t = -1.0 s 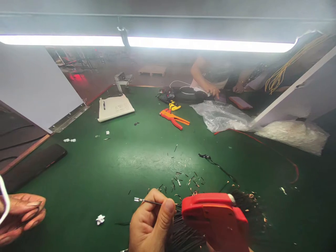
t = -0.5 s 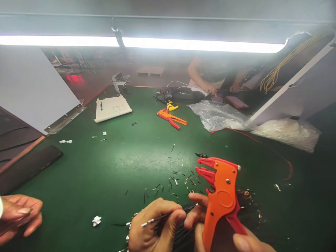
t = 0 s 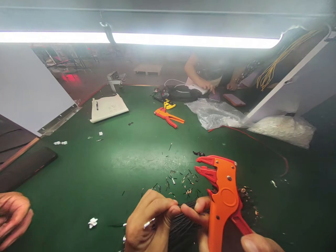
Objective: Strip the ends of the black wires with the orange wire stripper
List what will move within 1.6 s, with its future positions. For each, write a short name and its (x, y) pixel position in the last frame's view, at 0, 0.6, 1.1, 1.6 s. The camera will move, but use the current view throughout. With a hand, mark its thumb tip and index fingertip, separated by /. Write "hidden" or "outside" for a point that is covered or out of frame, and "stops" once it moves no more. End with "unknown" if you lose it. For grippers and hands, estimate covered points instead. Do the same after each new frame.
black wire with metal terminal: (159, 218) (159, 220) (161, 223) (158, 202)
left hand: (175, 208)/(180, 211) (173, 208)/(179, 217) (171, 206)/(176, 219) (167, 198)/(172, 206)
right hand: (252, 250)/(202, 212) outside/(204, 225) unknown

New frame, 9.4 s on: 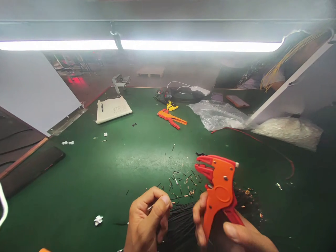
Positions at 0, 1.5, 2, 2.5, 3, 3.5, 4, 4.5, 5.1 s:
orange and red wire stripper: (220, 194) (225, 196) (215, 202) (206, 206) (203, 213) (206, 215) (217, 197) (252, 175) (254, 174)
black wire with metal terminal: (160, 204) hidden (160, 197) hidden hidden hidden hidden hidden hidden
right hand: (230, 223)/(204, 201) (239, 236)/(199, 199) unknown

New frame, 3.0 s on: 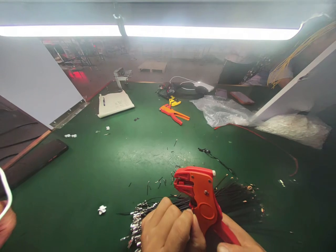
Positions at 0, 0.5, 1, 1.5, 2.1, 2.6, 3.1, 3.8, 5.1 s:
orange and red wire stripper: (205, 206) (209, 208) (221, 191) (257, 169) (261, 168) (263, 168) (268, 173) (226, 195) (252, 205)
thin black wire: hidden hidden hidden hidden hidden hidden (198, 167) (181, 168) (184, 173)
left hand: (182, 212)/(195, 218) (185, 214)/(198, 223) (186, 206)/(192, 203) (205, 217)/(200, 235) (183, 206)/(183, 219) (185, 209)/(192, 216) (192, 185)/(193, 195) (191, 166)/(188, 178) (203, 179)/(203, 193)
right hand: outside/(190, 232) (220, 247)/(207, 245) (228, 222)/(200, 203) (258, 193)/(231, 171) (266, 190)/(237, 173) (270, 191)/(238, 170) (278, 204)/(241, 178) (252, 243)/(199, 206) outside/(220, 212)

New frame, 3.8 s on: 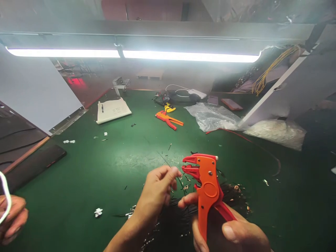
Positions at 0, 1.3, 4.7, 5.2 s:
orange and red wire stripper: (209, 190) (227, 197) hidden hidden
thin black wire: (172, 169) (174, 173) (132, 179) (134, 180)
left hand: (180, 167)/(178, 178) (190, 178)/(191, 191) (175, 176)/(176, 188) (170, 173)/(172, 188)
right hand: (226, 229)/(187, 202) (250, 251)/(201, 204) unknown

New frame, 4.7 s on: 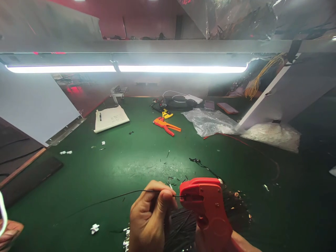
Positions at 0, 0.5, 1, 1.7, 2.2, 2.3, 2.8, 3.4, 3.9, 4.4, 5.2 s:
orange and red wire stripper: hidden hidden (213, 218) (218, 207) (222, 197) (223, 198) (222, 193) (217, 200) (210, 203) (207, 207) (206, 209)
thin black wire: (129, 193) (131, 193) (130, 194) (130, 193) (143, 199) (145, 202) (148, 207) (140, 198) (145, 207) (154, 214) (159, 221)
left hand: (171, 188)/(174, 200) (167, 185)/(169, 201) (170, 185)/(172, 201) (164, 183)/(167, 198) (177, 194)/(183, 206) (176, 194)/(182, 206) (175, 194)/(179, 206) (168, 185)/(170, 200) (170, 192)/(174, 211) (181, 201)/(186, 222) (187, 202)/(193, 232)

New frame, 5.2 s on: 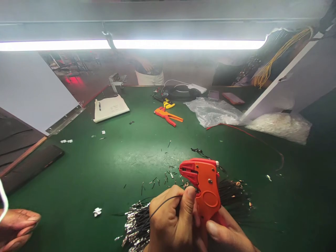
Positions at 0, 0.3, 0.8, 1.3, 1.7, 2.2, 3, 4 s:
orange and red wire stripper: (207, 197) (206, 195) (211, 188) (219, 188) (217, 189) (218, 181) (220, 186) (213, 196)
thin black wire: (159, 207) (158, 204) (156, 202) (153, 197) (150, 196) (147, 187) (147, 189) (125, 179)
left hand: (188, 190)/(194, 219) (187, 189)/(192, 214) (183, 188)/(188, 213) (186, 188)/(190, 212) (186, 188)/(191, 207) (184, 183)/(191, 192) (182, 180)/(185, 196) (155, 169)/(159, 179)
right hand: (210, 225)/(194, 222) (208, 219)/(195, 220) (217, 218)/(189, 198) (224, 217)/(197, 193) (226, 221)/(195, 198) (224, 209)/(193, 189) (220, 216)/(191, 192) (232, 243)/(200, 217)

